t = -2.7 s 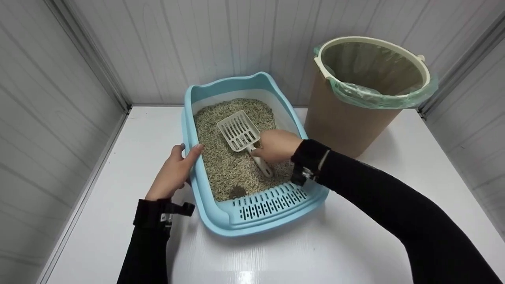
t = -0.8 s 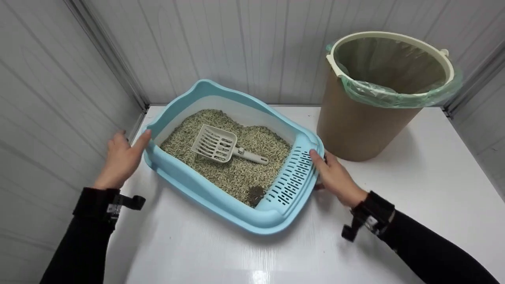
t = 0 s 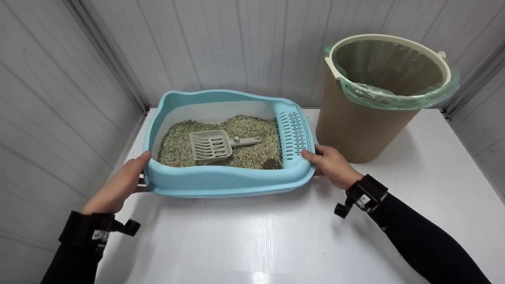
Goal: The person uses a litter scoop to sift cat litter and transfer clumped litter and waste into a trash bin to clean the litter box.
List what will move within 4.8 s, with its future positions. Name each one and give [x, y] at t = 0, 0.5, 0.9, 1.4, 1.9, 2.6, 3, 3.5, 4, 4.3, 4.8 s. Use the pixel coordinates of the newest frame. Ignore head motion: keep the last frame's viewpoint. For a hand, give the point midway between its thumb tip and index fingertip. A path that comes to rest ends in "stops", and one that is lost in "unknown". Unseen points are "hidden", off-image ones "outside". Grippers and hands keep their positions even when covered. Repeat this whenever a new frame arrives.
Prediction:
light blue litter box: [230, 145] [226, 148] [225, 150] [223, 152] [226, 157] [251, 171] stops
white slotted litter scoop: [221, 144] [221, 144] [221, 144] [221, 144] [221, 144] [221, 144] [221, 144] [221, 144] [249, 169] [254, 173] [239, 159]
left hand: [151, 157] [148, 116] [157, 111] [146, 122] [158, 138] [186, 155] [195, 158] stops
right hand: [299, 149] [291, 174] [284, 173] [282, 160] [274, 154] [297, 163] [299, 164] [258, 153] [250, 150] [248, 156] [260, 151]

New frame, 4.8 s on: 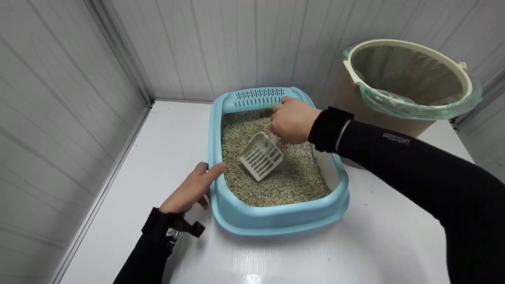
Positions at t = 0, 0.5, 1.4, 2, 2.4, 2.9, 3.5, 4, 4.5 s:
white slotted litter scoop: [264, 152] [256, 171] [234, 175] [229, 138] [235, 124] [235, 127] [241, 133] [258, 129] [267, 121]
right hand: [280, 138] [270, 169] [246, 174] [239, 150] [243, 143] [244, 145] [251, 153] [266, 150] [274, 141]

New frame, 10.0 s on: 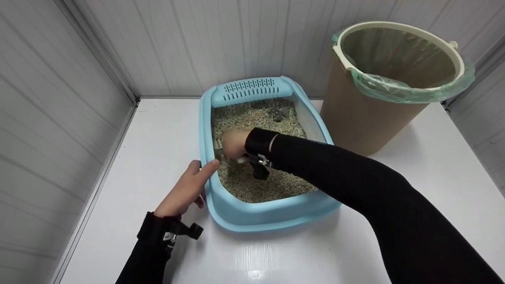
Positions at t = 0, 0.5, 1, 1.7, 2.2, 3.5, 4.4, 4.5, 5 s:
white slotted litter scoop: [221, 150] [220, 129] [224, 124] [230, 122] [236, 130] [264, 107] [259, 111] [263, 106] hidden
right hand: [234, 150] [230, 144] [235, 137] [240, 137] [248, 146] [274, 127] stops

